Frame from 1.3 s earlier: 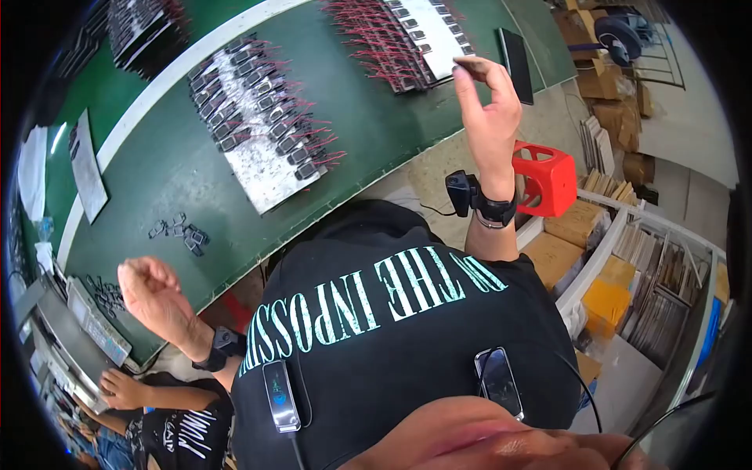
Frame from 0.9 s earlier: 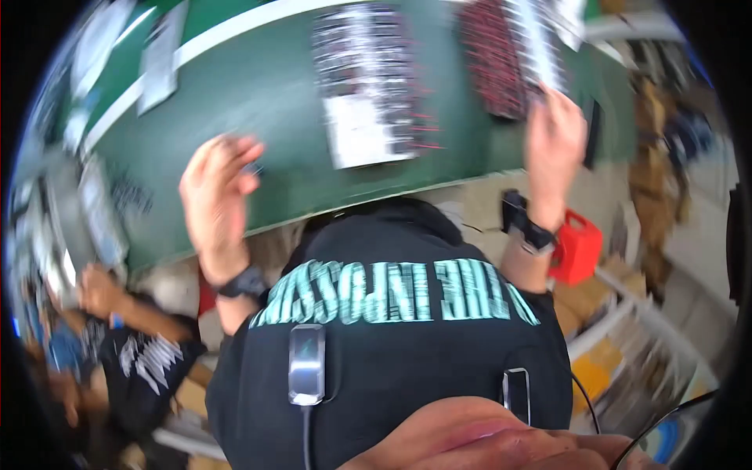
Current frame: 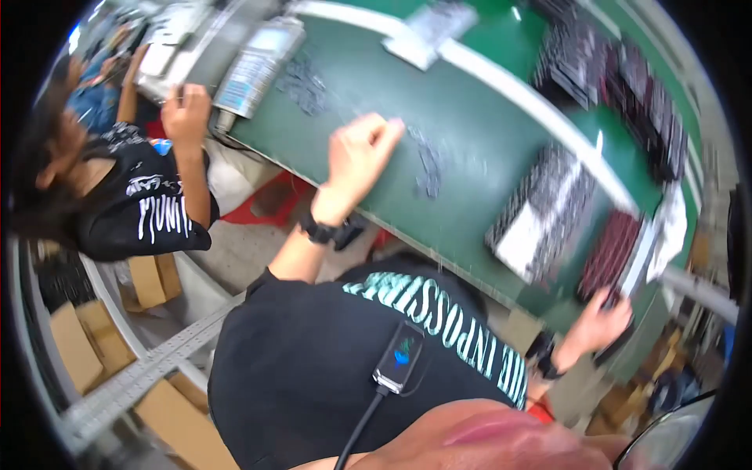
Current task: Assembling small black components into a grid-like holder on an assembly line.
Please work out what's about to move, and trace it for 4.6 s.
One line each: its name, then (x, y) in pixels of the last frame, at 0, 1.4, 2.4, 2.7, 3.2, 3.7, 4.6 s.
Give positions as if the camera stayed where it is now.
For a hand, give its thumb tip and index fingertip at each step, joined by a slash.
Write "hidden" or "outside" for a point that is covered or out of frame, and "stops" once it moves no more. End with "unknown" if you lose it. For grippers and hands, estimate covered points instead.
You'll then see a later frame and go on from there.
small black speaker with red wires: hidden (628, 236) (641, 241) (625, 217) (612, 210) (607, 206) (600, 203)
black plastic housing: hidden (431, 133) (413, 113) (419, 119) (420, 122) (421, 121) (495, 132)
left hand: (395, 129)/(384, 138) (427, 140)/(428, 130) (406, 123)/(409, 102) (412, 124)/(417, 114) (415, 128)/(415, 119) (417, 131)/(419, 113) (486, 141)/(492, 117)
right hand: (610, 287)/(621, 292) (629, 333)/(634, 326) (644, 252)/(646, 244) (630, 224)/(631, 218) (617, 216)/(618, 210) (613, 212)/(612, 206) (604, 215)/(604, 204)

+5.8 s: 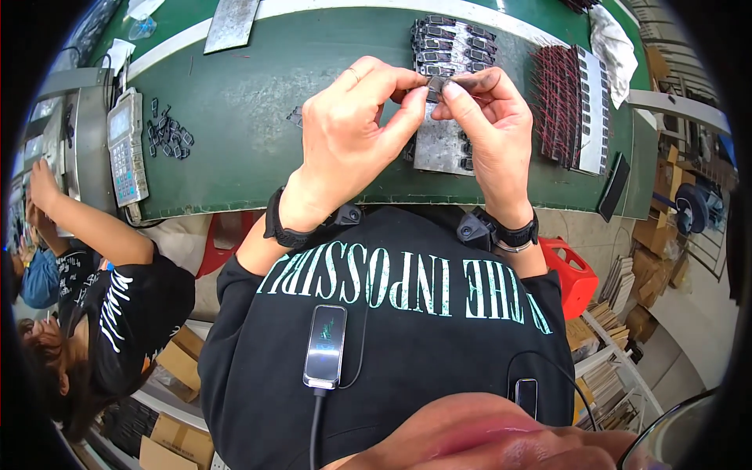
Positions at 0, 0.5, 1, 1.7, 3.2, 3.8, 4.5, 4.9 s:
small black speaker with red wires: (437, 86) (421, 93) (422, 93) (476, 74) (456, 93) (416, 87) (421, 98) (424, 104)
black plastic housing: hidden hidden hidden (334, 114) (356, 98) (412, 88) (420, 96) (423, 102)
left hand: (417, 95)/(416, 87) (402, 99)/(400, 99) (404, 96)/(405, 94) (316, 84)/(310, 104) (351, 114)/(346, 97) (401, 100)/(403, 76) (407, 110)/(409, 86) (410, 115)/(411, 90)
right hand: (451, 89)/(452, 86) (430, 103)/(440, 94) (432, 96)/(431, 93) (485, 84)/(478, 73) (476, 99)/(466, 88) (429, 93)/(431, 82) (433, 105)/(442, 99) (435, 110)/(443, 106)

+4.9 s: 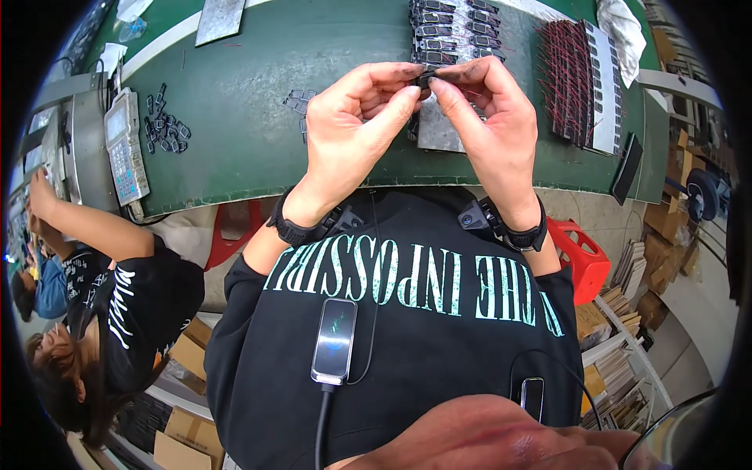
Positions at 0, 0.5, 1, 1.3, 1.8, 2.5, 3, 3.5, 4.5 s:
small black speaker with red wires: (425, 81) (421, 84) (433, 98) (435, 100) (439, 101) (451, 92) stops
black plastic housing: (424, 79) (421, 82) (431, 97) (433, 100) (435, 101) (447, 92) stops
small black speaker with red wires: hidden hidden hidden hidden hidden (610, 128) (611, 112) (607, 115) (500, 72)
left hand: (412, 94)/(411, 68) (411, 89)/(409, 73) (414, 97)/(411, 77) (416, 98)/(422, 86) (421, 106)/(418, 101) (378, 77)/(373, 75) (299, 75)/(296, 73) (326, 94)/(324, 83) (442, 55)/(440, 45)
right hand: (438, 87)/(447, 83) (438, 90)/(444, 76) (439, 105)/(439, 93) (447, 102)/(444, 93) (508, 121)/(508, 97) (608, 137)/(612, 130) (602, 113)/(609, 109) (608, 116)/(614, 115) (515, 95)/(513, 77)

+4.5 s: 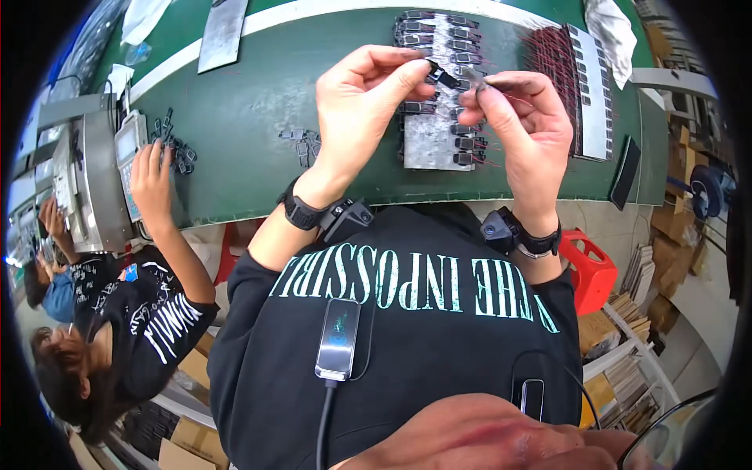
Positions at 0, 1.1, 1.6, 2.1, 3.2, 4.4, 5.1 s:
small black speaker with red wires: (472, 76) (447, 94) (451, 99) (457, 105) (467, 94) (462, 91) (452, 106)
black plastic housing: (441, 75) (443, 92) (447, 96) (453, 103) (442, 139) stops
left hand: (418, 68)/(416, 58) (431, 83)/(432, 84) (440, 89)/(439, 92) (447, 95)/(446, 98) (447, 104)/(447, 94) (431, 90)/(434, 84) (427, 99)/(432, 94)
right hand: (489, 97)/(486, 80) (481, 119)/(461, 98) (486, 125)/(465, 106) (489, 127)/(471, 113) (486, 102)/(474, 93) (488, 95)/(461, 88) (471, 104)/(457, 103)

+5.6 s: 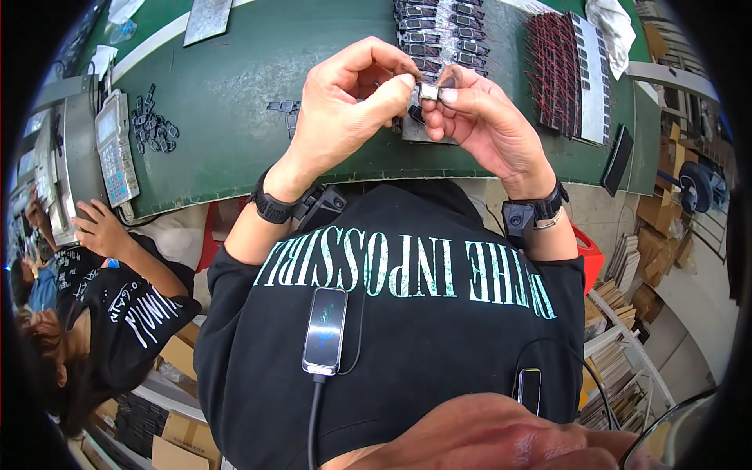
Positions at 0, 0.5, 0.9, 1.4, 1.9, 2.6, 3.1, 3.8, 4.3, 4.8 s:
small black speaker with red wires: (429, 92) (432, 82) (430, 78) (425, 83) (433, 75) (432, 84) (474, 108) (426, 87) (426, 92) (430, 93)
black plastic housing: (417, 114) (417, 114) (417, 114) (417, 114) (417, 114) (417, 114) (423, 117) (423, 87) (424, 91) (429, 90)
left hand: (405, 84)/(410, 75) (387, 92)/(379, 100) (407, 86)/(408, 78) (404, 89)/(401, 84) (362, 60)/(347, 68) (415, 75)/(406, 82) (404, 124)/(411, 103) (403, 90)/(410, 75) (408, 96)/(414, 81) (407, 100)/(413, 82)
right hand: (449, 92)/(433, 93) (453, 84)/(437, 83) (447, 84)/(438, 77) (442, 93)/(443, 84) (447, 95)/(449, 81) (444, 92)/(435, 72) (492, 113)/(482, 95) (442, 96)/(441, 82) (443, 100)/(440, 90) (445, 96)/(446, 84)

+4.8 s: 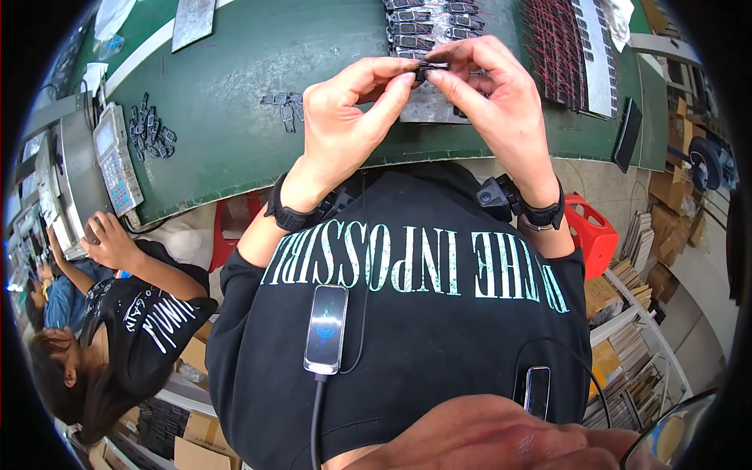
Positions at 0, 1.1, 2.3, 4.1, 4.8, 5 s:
black plastic housing: (423, 68) (407, 66) (407, 66) hidden hidden hidden
small black speaker with red wires: hidden (602, 74) (630, 65) (445, 52) (446, 49) (441, 47)
left hand: (401, 81)/(406, 62) (381, 76)/(371, 80) (313, 89)/(315, 77) (429, 47)/(436, 47) (433, 55)/(435, 48) (429, 51)/(428, 43)
right hand: (441, 73)/(441, 61) (603, 90)/(607, 75) (643, 76)/(631, 65) (462, 56)/(463, 45) (464, 58)/(464, 37) (465, 54)/(464, 29)

